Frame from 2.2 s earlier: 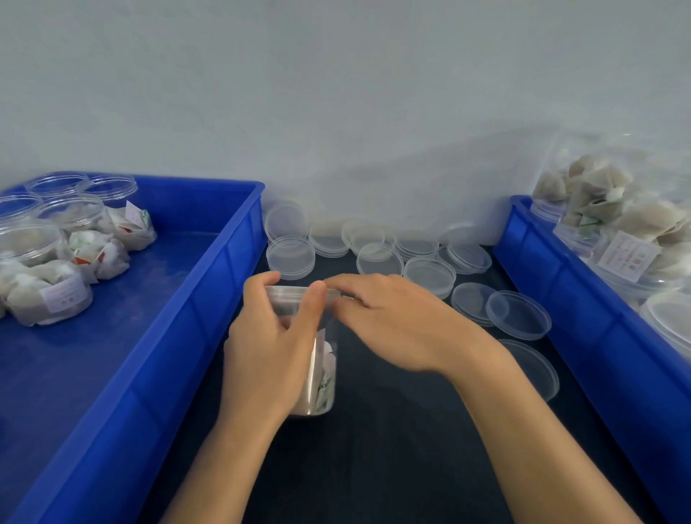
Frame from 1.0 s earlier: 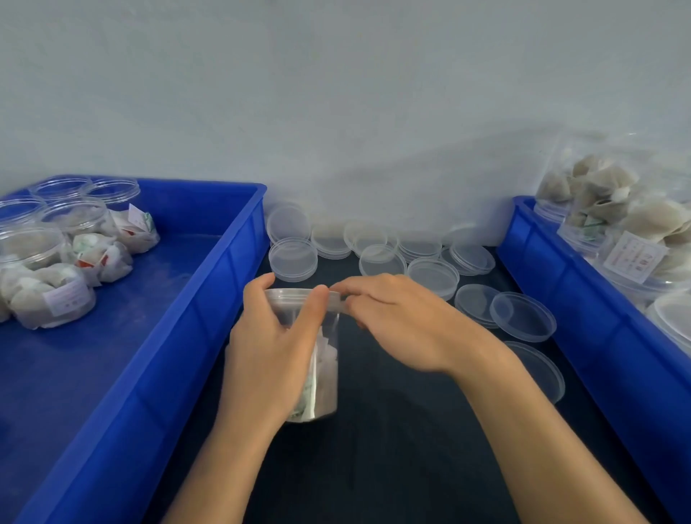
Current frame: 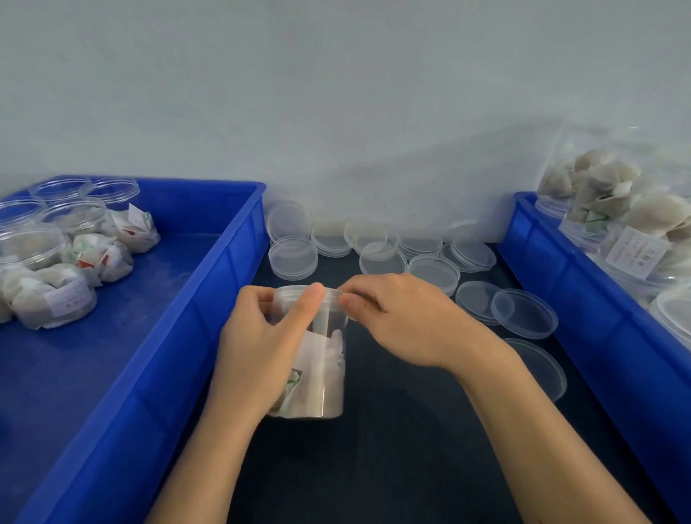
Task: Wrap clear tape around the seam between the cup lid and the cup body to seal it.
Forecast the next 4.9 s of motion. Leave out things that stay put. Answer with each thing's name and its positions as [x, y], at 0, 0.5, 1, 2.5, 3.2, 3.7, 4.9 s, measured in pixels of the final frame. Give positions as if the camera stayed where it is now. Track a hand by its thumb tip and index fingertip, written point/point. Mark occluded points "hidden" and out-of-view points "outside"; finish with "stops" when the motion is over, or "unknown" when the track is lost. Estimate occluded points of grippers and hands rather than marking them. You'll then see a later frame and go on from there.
lidded clear cup of tea bags with red tags: [309, 353] [301, 348] [309, 353] [303, 346] [317, 358] [333, 358] [346, 378]
roll of clear tape: hidden hidden hidden hidden [386, 309] [431, 266] [406, 346]
left hand: [317, 285]/[290, 296] [292, 280]/[297, 294] [276, 281]/[308, 303] [337, 301]/[292, 273] [309, 297]/[320, 307] [321, 291]/[371, 316] [353, 322]/[344, 310]
right hand: [344, 294]/[337, 308] [347, 294]/[326, 278] [347, 299]/[338, 307] [343, 296]/[376, 332] [369, 289]/[416, 309] [442, 235]/[469, 279] [388, 369]/[396, 380]

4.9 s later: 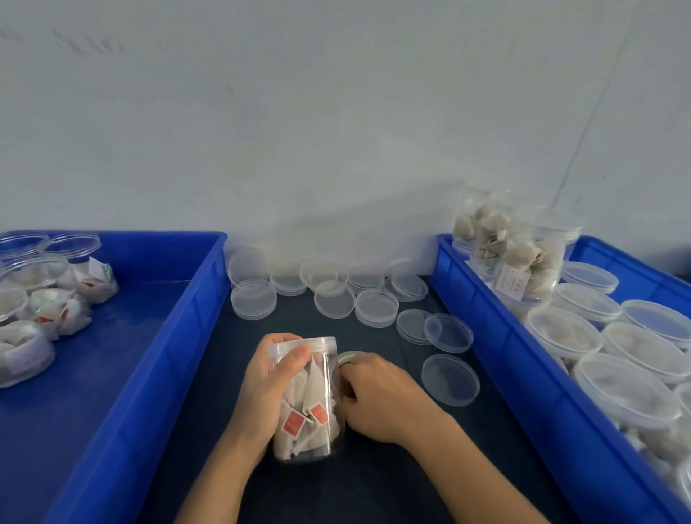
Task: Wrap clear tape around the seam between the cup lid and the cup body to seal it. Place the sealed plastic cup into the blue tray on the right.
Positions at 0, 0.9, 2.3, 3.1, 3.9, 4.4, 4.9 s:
lidded clear cup of tea bags with red tags: [306, 400] [437, 328] [570, 303] hidden hidden hidden hidden
lidded clear cup of tea bags with large label: [533, 261] [533, 261] [531, 253] [535, 254] [569, 220] [551, 279] hidden
left hand: [309, 352]/[302, 343] [470, 331]/[418, 251] [573, 247]/[557, 199] [565, 275]/[540, 245] [518, 231]/[493, 186] [376, 306]/[355, 267] [194, 316]/[187, 319]
right hand: [341, 390]/[348, 399] [403, 321]/[427, 269] [528, 281]/[542, 264] [506, 233]/[527, 190] [550, 199]/[575, 184] [518, 252]/[542, 251] [451, 142]/[438, 152]

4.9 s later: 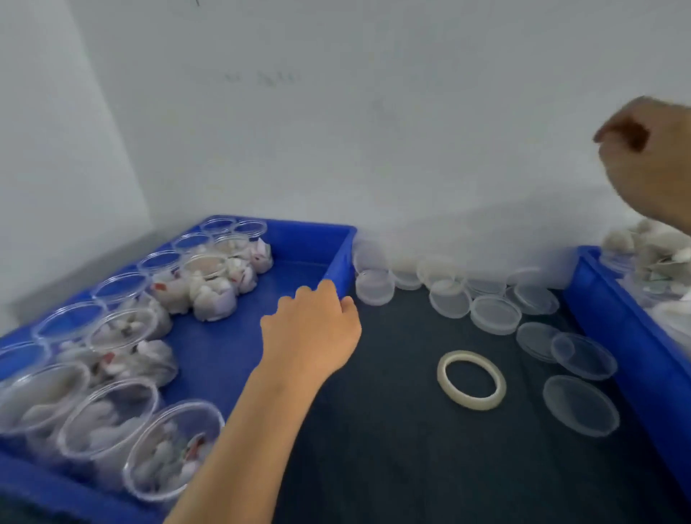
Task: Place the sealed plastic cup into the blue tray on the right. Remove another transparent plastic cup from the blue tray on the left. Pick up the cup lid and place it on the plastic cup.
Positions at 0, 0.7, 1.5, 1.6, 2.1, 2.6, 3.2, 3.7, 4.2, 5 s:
clear cup of tea bags with white label: [211, 287] [211, 287] [218, 287] [221, 258] [397, 322] [406, 324] stops
round translucent plastic lid: [496, 311] [496, 311] [496, 311] [496, 311] [496, 311] [496, 311] [486, 295] [487, 309] [463, 248] [411, 297]
left hand: [342, 293]/[333, 295] [204, 351]/[214, 353] [207, 317]/[206, 310] [224, 307]/[218, 287] [421, 341]/[381, 293] [422, 339]/[382, 298] [429, 345]/[388, 295] [427, 344]/[387, 296] [427, 346]/[387, 297] [426, 337]/[385, 292]
right hand: [614, 149]/[594, 159] [243, 324]/[244, 327] [234, 274]/[223, 275] [245, 254]/[236, 252] [408, 322]/[400, 317] [474, 288]/[468, 277] [494, 308]/[490, 307] [482, 324]/[483, 321] [487, 242]/[487, 232] [434, 276]/[427, 279]

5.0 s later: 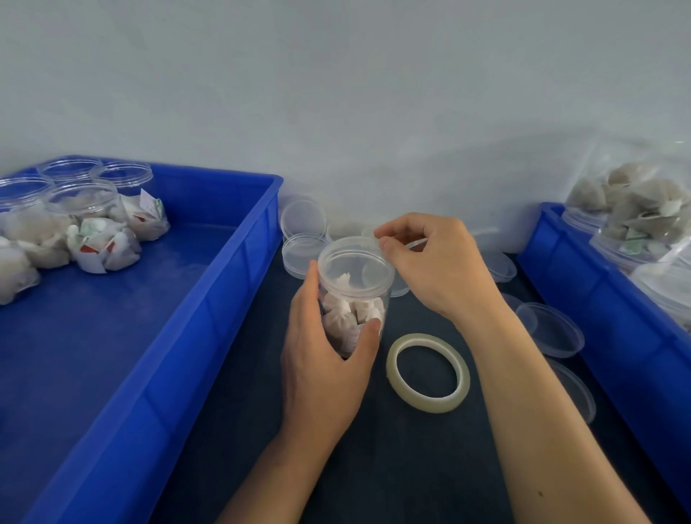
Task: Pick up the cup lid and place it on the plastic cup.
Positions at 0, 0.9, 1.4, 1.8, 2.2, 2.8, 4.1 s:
left hand: [377, 320]/[319, 259] [357, 307]/[313, 259] [353, 307]/[321, 262] [363, 308]/[322, 269] [360, 307]/[320, 269] [367, 308]/[324, 273] [367, 312]/[323, 272]
right hand: [387, 236]/[378, 240] [376, 247]/[376, 255] [374, 264]/[372, 248] [351, 288]/[340, 250] [367, 297]/[351, 254] [329, 286]/[351, 239] [332, 291]/[343, 232]

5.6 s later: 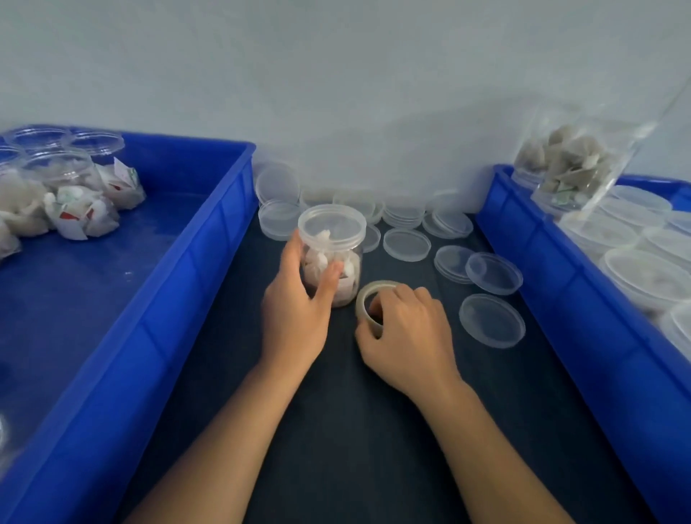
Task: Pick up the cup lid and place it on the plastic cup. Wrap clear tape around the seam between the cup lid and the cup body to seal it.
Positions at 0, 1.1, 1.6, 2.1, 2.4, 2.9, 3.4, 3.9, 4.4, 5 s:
roll of clear tape: [385, 307] [403, 254] [403, 255] [411, 264] [401, 277] [400, 278] [407, 273] [410, 277] [409, 278] [412, 269]
clear cup of tea bags with white label: [331, 259] [333, 256] [333, 256] [333, 256] [333, 256] [333, 258] [341, 278] [345, 286] [342, 289] [341, 299]
round translucent plastic lid: [331, 225] [333, 226] [333, 226] [333, 226] [333, 226] [333, 226] [351, 237] [351, 242] [348, 244] [347, 248]
left hand: [338, 263]/[302, 225] [363, 278]/[357, 267] [359, 274]/[355, 274] [350, 273]/[348, 277] [341, 269]/[337, 273] [334, 274]/[302, 225] [360, 285]/[336, 216] [377, 279]/[338, 232] [370, 268]/[333, 235] [354, 262]/[332, 239]
right hand: [362, 320]/[377, 323] [383, 283]/[387, 284] [382, 284]/[388, 284] [385, 275]/[393, 258] [383, 275]/[375, 276] [381, 273]/[378, 280] [395, 265]/[393, 274] [395, 266]/[392, 273] [393, 266]/[391, 271] [396, 262]/[399, 268]

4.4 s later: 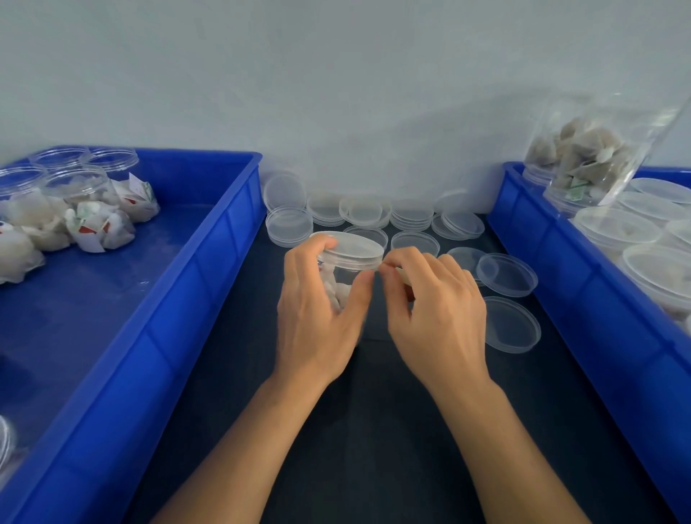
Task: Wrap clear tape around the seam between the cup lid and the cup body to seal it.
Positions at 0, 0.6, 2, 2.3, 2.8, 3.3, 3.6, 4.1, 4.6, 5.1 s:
roll of clear tape: [410, 281] [412, 271] [413, 277] [413, 282] [415, 291] [417, 296] [412, 290] [406, 301] [403, 299] [397, 300]
clear cup of tea bags with white label: [343, 294] [343, 304] [344, 312] [342, 315] [344, 324] [345, 311] [337, 308] [338, 310] [333, 302] [326, 302]
round translucent plastic lid: [348, 247] [347, 252] [348, 258] [349, 262] [355, 269] [361, 260] [352, 259] [354, 260] [357, 259] [348, 258]
left hand: [371, 271]/[333, 239] [355, 266]/[332, 244] [351, 263]/[338, 255] [350, 263]/[340, 256] [350, 271]/[344, 249] [354, 261]/[347, 228] [340, 255]/[332, 232] [340, 255]/[339, 240] [358, 261]/[328, 232] [329, 251]/[324, 230]
right hand: [395, 269]/[394, 274] [398, 265]/[401, 270] [397, 275]/[387, 241] [399, 277]/[383, 246] [397, 284]/[377, 258] [396, 279]/[380, 254] [396, 282]/[381, 253] [389, 280]/[380, 263] [383, 280]/[376, 270] [388, 282]/[374, 264]

